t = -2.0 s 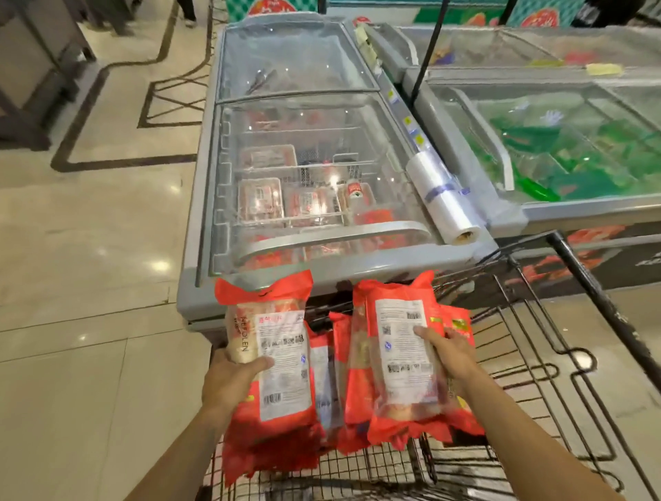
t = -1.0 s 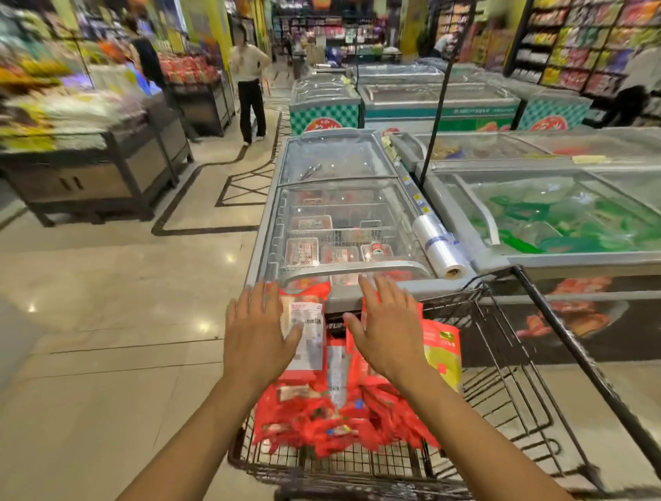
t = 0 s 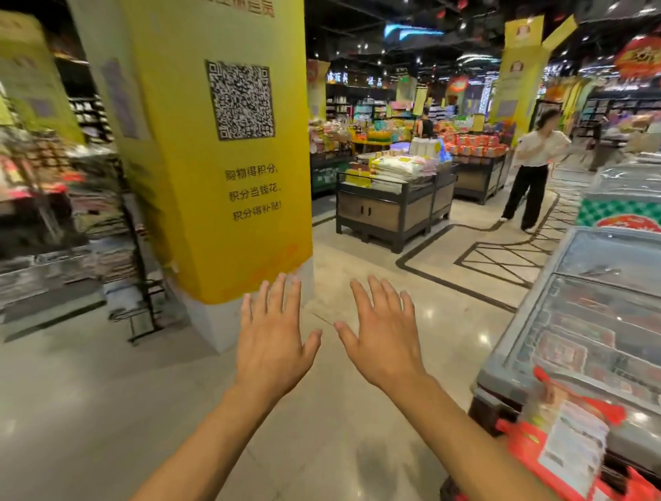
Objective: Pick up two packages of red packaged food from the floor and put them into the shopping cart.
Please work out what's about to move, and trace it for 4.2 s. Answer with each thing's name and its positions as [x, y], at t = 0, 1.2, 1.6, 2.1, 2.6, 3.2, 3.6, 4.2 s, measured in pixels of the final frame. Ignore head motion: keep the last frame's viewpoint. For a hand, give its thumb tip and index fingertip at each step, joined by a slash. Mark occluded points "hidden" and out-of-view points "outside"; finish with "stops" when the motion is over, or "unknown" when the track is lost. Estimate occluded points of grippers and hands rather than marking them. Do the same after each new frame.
left hand: [319, 331]/[290, 286] outside outside outside outside outside outside outside
right hand: [336, 313]/[353, 271] outside outside outside outside outside outside outside

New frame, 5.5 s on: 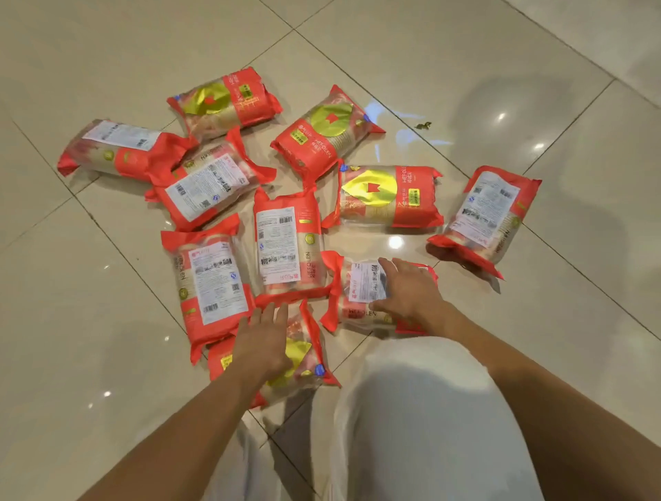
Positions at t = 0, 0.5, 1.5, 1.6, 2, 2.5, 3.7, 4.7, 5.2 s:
red package with white label: [376, 295] [363, 290] hidden hidden hidden hidden hidden hidden hidden
left hand: [287, 358]/[281, 300] [286, 354]/[278, 321] unknown
right hand: [368, 305]/[381, 256] [364, 299]/[379, 270] unknown

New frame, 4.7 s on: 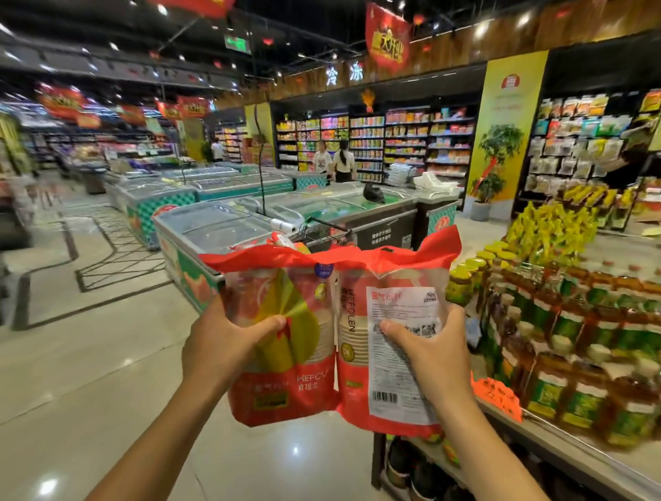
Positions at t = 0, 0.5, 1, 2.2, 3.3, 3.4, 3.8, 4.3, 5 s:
red package with gold emblem: [278, 335] [289, 269] [263, 233] [263, 207] [251, 211] [252, 213] [253, 222] [253, 238] [255, 236]
red package with white label: [393, 339] [362, 268] [316, 231] [301, 208] [291, 208] [291, 210] [286, 221] [274, 239] [273, 234]
left hand: [291, 310]/[249, 283] [291, 259]/[256, 251] [266, 226]/[243, 227] [261, 205]/[245, 207] [250, 208]/[239, 213] [251, 210]/[240, 214] [253, 217]/[242, 224] [252, 232]/[243, 239] [251, 232]/[235, 233]
right hand: [378, 323]/[422, 310] [351, 265]/[378, 254] [311, 232]/[331, 220] [298, 208]/[310, 203] [289, 206]/[298, 205] [290, 208]/[298, 207] [284, 218]/[291, 218] [269, 231]/[277, 238] [268, 229]/[275, 227]

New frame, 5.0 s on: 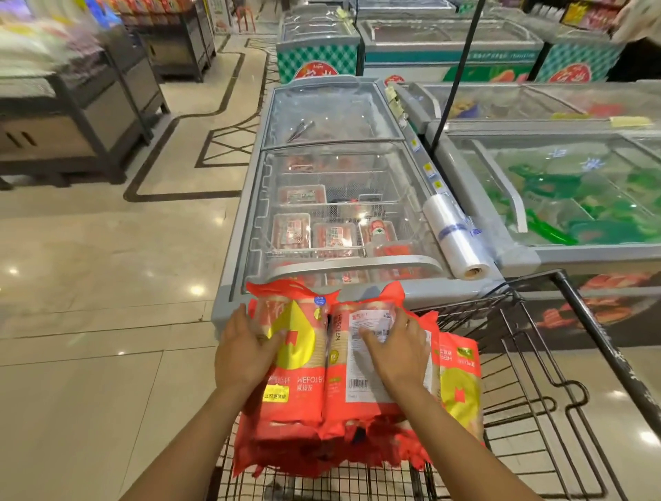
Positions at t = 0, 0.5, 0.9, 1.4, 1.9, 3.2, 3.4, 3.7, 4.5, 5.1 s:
red package with gold emblem: [288, 358] [265, 383] [265, 383] hidden hidden hidden hidden hidden hidden hidden
left hand: [286, 329]/[241, 304] [186, 358]/[157, 303] outside unknown
right hand: [361, 327]/[395, 310] [230, 348]/[248, 288] outside unknown

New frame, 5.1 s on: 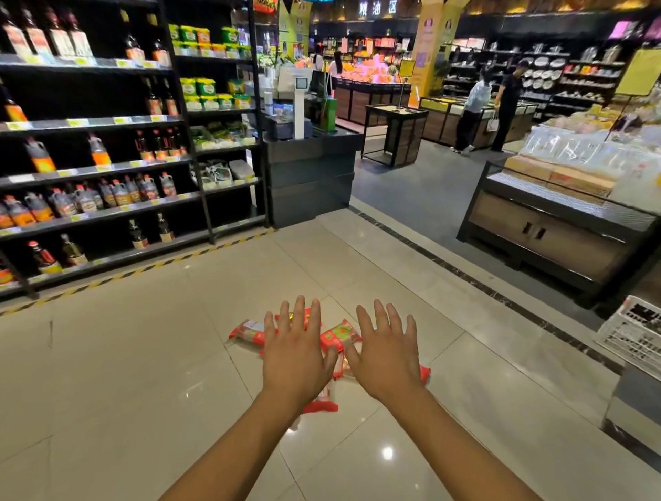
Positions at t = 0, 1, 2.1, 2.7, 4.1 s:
red package with white label: [287, 394] [287, 394] [282, 392] [268, 331] outside
red package with white label: [321, 394] [321, 394] [317, 377] [300, 322] outside
left hand: [338, 334]/[315, 296] [290, 292]/[275, 281] [285, 391]/[271, 393] [271, 332]/[258, 336] outside
right hand: [343, 334]/[358, 301] [317, 286]/[329, 278] [312, 384]/[327, 379] [298, 330]/[309, 321] outside

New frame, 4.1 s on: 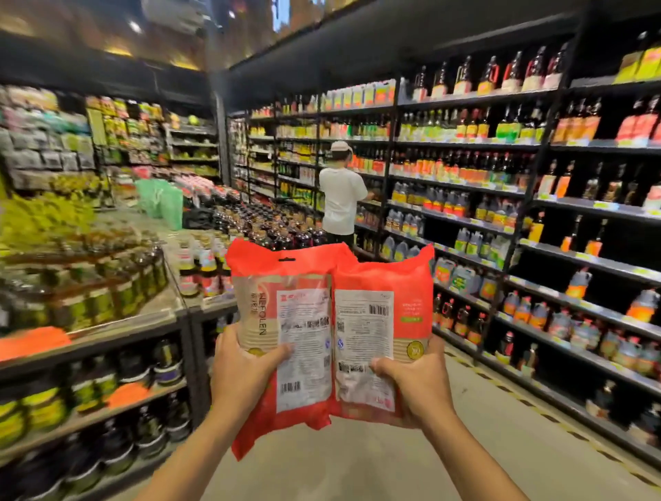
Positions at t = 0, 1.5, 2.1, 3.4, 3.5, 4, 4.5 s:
red package with white label: [288, 339] outside outside outside outside outside outside
red package with white label: [380, 336] outside outside outside outside outside outside
left hand: [295, 348]/[260, 331] outside outside outside outside outside outside
right hand: [370, 366]/[404, 339] outside outside outside outside outside outside

